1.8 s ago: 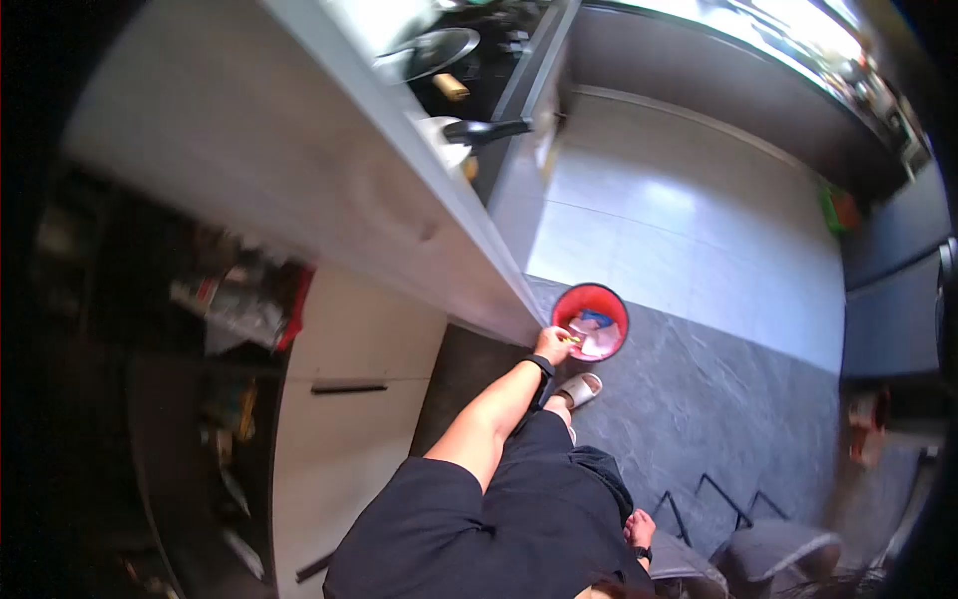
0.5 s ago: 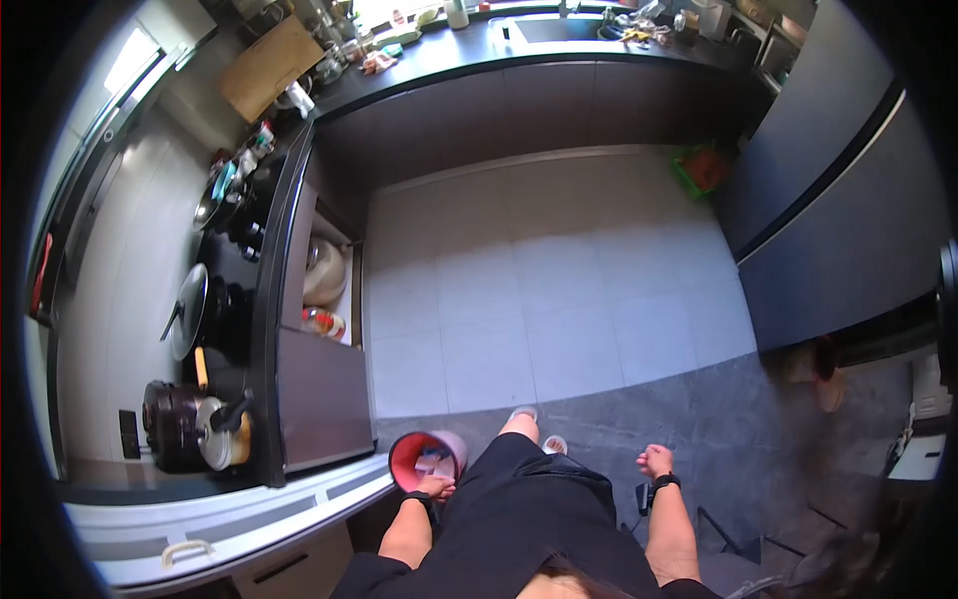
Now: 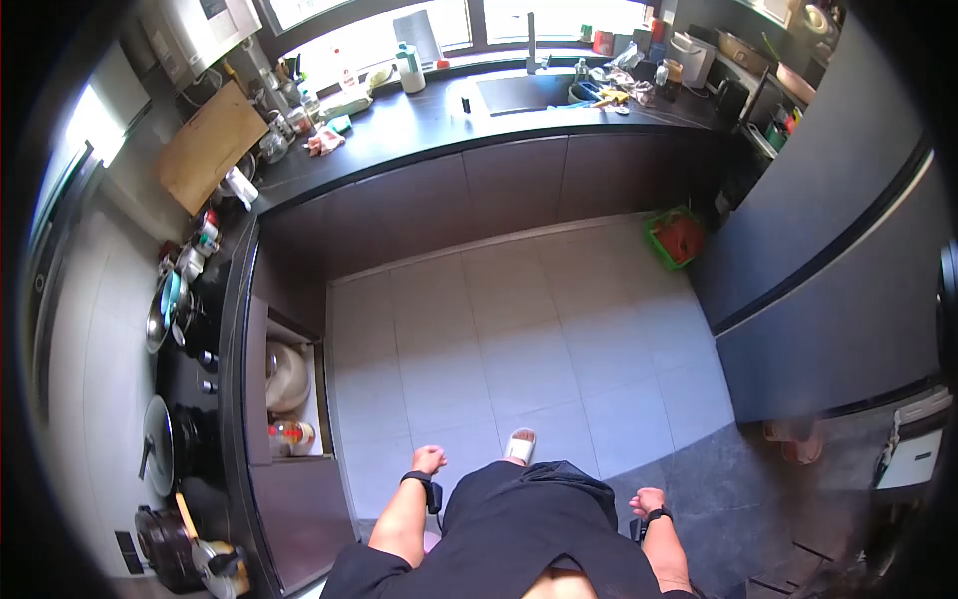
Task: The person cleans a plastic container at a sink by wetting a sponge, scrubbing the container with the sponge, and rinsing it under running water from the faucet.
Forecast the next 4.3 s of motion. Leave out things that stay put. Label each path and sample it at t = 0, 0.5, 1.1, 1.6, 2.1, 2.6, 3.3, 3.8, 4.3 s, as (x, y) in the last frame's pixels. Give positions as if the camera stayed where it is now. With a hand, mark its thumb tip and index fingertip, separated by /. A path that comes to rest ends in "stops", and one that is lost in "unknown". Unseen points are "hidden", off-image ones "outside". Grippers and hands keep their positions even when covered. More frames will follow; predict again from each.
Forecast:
clear plastic cup with brown handle: (461, 100) (461, 100) (461, 100) (459, 98) (516, 94) (527, 114) stops
left hand: (439, 452)/(443, 452) (437, 385)/(439, 387) (468, 249)/(468, 252) (425, 216)/(426, 223) (461, 204)/(463, 209) (495, 208)/(496, 216) (486, 202)/(484, 210) (485, 168)/(484, 175) (525, 132)/(522, 142)
right hand: (639, 492)/(635, 490) (655, 247)/(652, 246) (512, 95)/(511, 93) (460, 106)/(465, 110) (526, 95)/(528, 104) (533, 118)/(535, 124) (536, 107)/(537, 114) (693, 76)/(692, 74) (613, 101)/(615, 90)

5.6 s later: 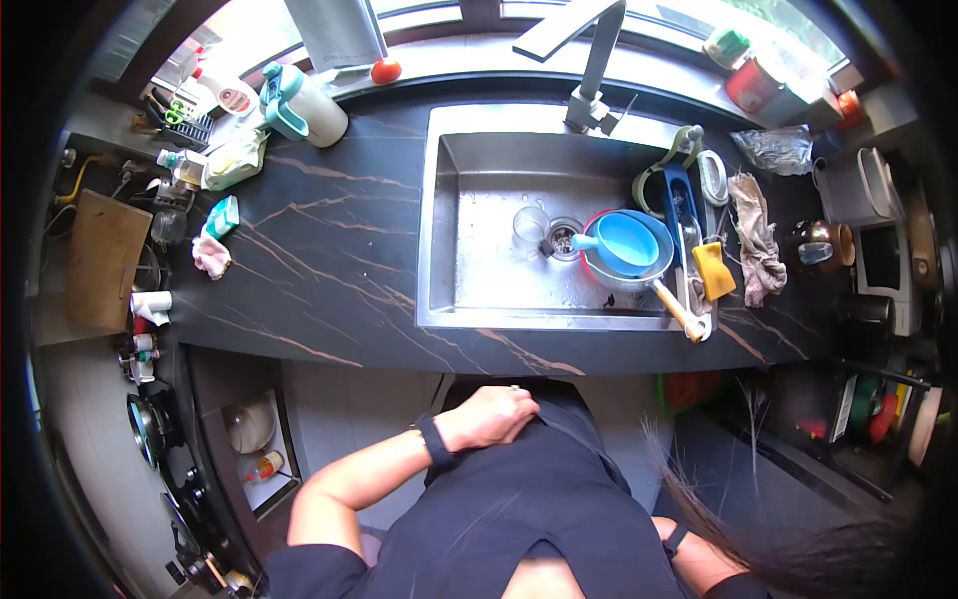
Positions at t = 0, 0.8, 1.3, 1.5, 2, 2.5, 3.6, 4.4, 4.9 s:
yellow and green sponge: (713, 271) (711, 266) (855, 176) (709, 115) (608, 111) (567, 144) (532, 168) (518, 170) (519, 176)
left hand: (528, 420)/(532, 413) (436, 452)/(441, 444) (463, 472)/(461, 467) (438, 417)/(435, 413) (444, 417)/(446, 413) (446, 405)/(447, 402) (450, 404)/(452, 403) (448, 409)/(451, 408) (442, 404)/(443, 403)
right hand: (615, 541)/(614, 538) (722, 282)/(727, 253) (861, 196)/(853, 187) (725, 132)/(721, 114) (625, 125)/(619, 97) (579, 152)/(563, 133) (549, 157)/(534, 142) (529, 149)/(517, 153) (541, 148)/(516, 149)

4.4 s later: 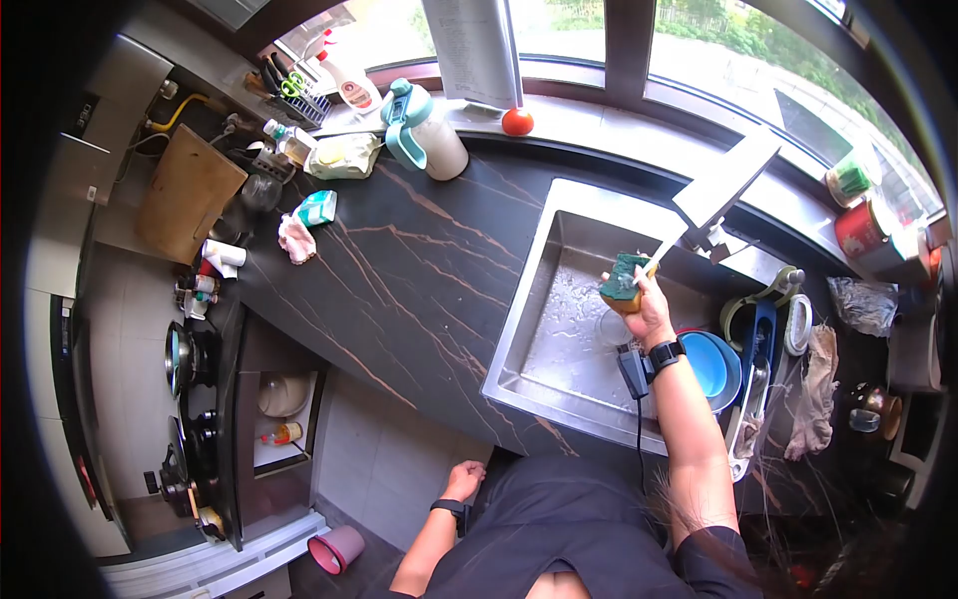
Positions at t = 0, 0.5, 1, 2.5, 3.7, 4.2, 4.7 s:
yellow and green sponge: (624, 282) (624, 289) (620, 287) (626, 289) (624, 291) (643, 292) (634, 290)
right hand: (641, 262)/(628, 259) (652, 263)/(629, 257) (639, 263)/(622, 258) (649, 260)/(630, 269) (654, 263)/(625, 265) (666, 260)/(646, 273) (657, 262)/(629, 263)

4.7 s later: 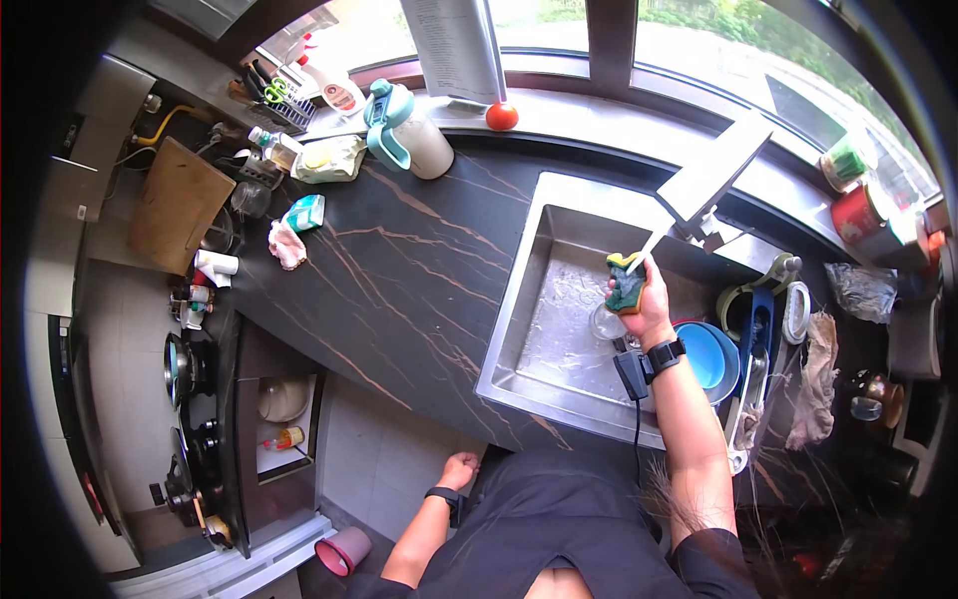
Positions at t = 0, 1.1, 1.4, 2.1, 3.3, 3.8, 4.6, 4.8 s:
clear plastic cup with brown handle: (608, 322) (608, 322) (608, 322) (608, 322) (607, 322) (604, 331) (571, 337) (556, 345)
yellow and green sponge: (626, 283) (674, 285) (720, 278) (713, 338) (615, 366) (633, 354) (590, 397) (568, 413)
left hand: (476, 458)/(478, 456) (477, 458)/(479, 457) (473, 456)/(475, 457) (492, 548)/(495, 551) (434, 476)/(440, 476) (494, 423)/(499, 412) (564, 371)/(575, 364) (555, 361)/(562, 357)
right hand: (649, 254)/(620, 256) (699, 253)/(681, 270) (726, 248)/(731, 236) (704, 312)/(700, 305) (610, 349)/(612, 349) (630, 332)/(624, 344) (602, 362)/(584, 373) (576, 389)/(558, 387)

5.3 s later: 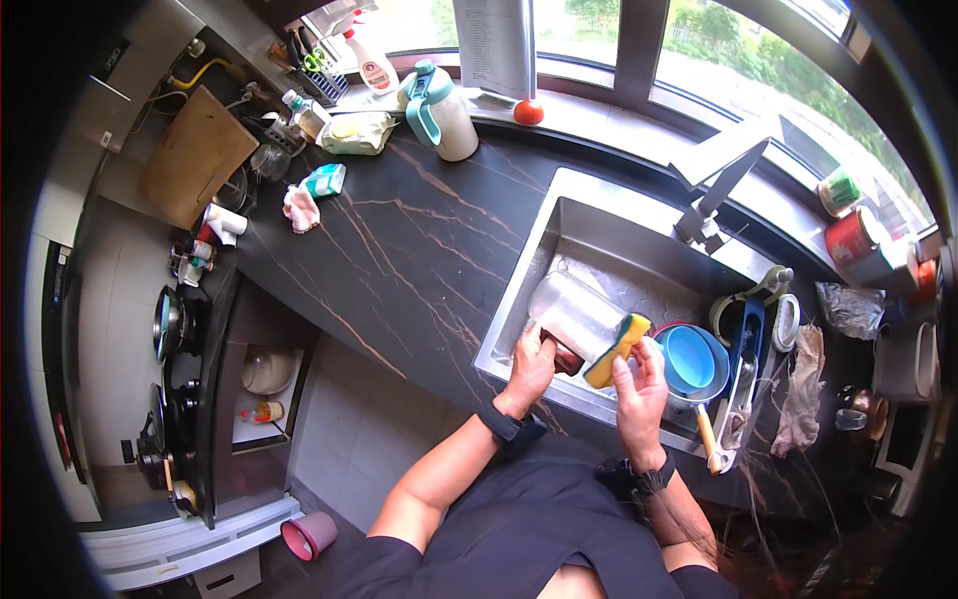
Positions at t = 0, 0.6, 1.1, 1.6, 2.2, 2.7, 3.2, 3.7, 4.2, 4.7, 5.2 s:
clear plastic cup with brown handle: (576, 319) (590, 351) (598, 347) (611, 350) (600, 385) (600, 375) (600, 375) (596, 370) (602, 381) (601, 377) (614, 363)
yellow and green sponge: (617, 350) (580, 361) (595, 345) (604, 352) (582, 391) (579, 377) (593, 382) (588, 374) (587, 399) (586, 391) (611, 372)
left hand: (557, 329)/(568, 330) (573, 343)/(578, 330) (580, 338)/(583, 321) (591, 369)/(584, 303) (599, 400)/(585, 325) (604, 367)/(596, 327) (596, 362)/(594, 317) (591, 358)/(587, 310) (592, 348)/(594, 336) (584, 337)/(593, 336) (584, 356)/(591, 319)
right hand: (620, 361)/(634, 336) (586, 412)/(582, 345) (631, 373)/(599, 323) (639, 355)/(604, 336) (583, 446)/(571, 373) (574, 424)/(567, 380) (595, 418)/(585, 355) (599, 408)/(587, 350) (573, 423)/(575, 374) (574, 413)/(569, 369) (613, 400)/(602, 353)

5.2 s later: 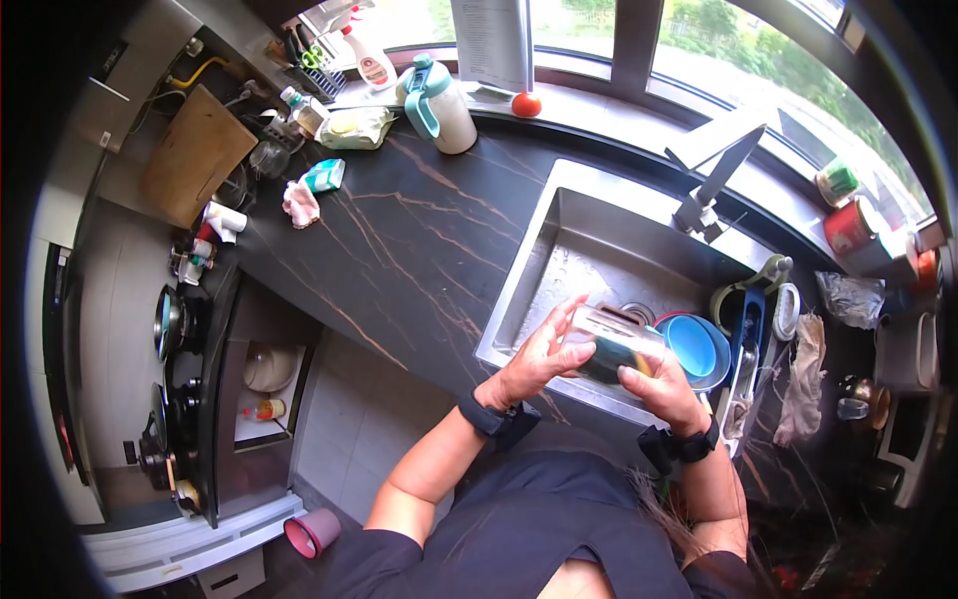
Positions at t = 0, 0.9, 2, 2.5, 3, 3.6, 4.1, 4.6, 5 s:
clear plastic cup with brown handle: (615, 347) (605, 352) (597, 363) (597, 358) (602, 362) (603, 371) (604, 373) (594, 377) (589, 367)
yellow and green sponge: (612, 356) (615, 368) (625, 371) (616, 361) (593, 373) (596, 379) (594, 380) (587, 378) (612, 378)
left hand: (585, 341)/(591, 305) (574, 317)/(585, 325) (569, 323)/(581, 323) (571, 318)/(582, 325) (574, 318)/(587, 328) (583, 339)/(591, 324) (581, 335)/(592, 335) (576, 327)/(590, 340) (565, 320)/(587, 331)
right hand: (614, 384)/(603, 338) (589, 383)/(588, 341) (594, 373)/(586, 353) (594, 369)/(589, 341) (589, 398)/(570, 360) (610, 401)/(580, 363) (596, 407)/(576, 365) (594, 419)/(571, 360) (591, 418)/(594, 377)

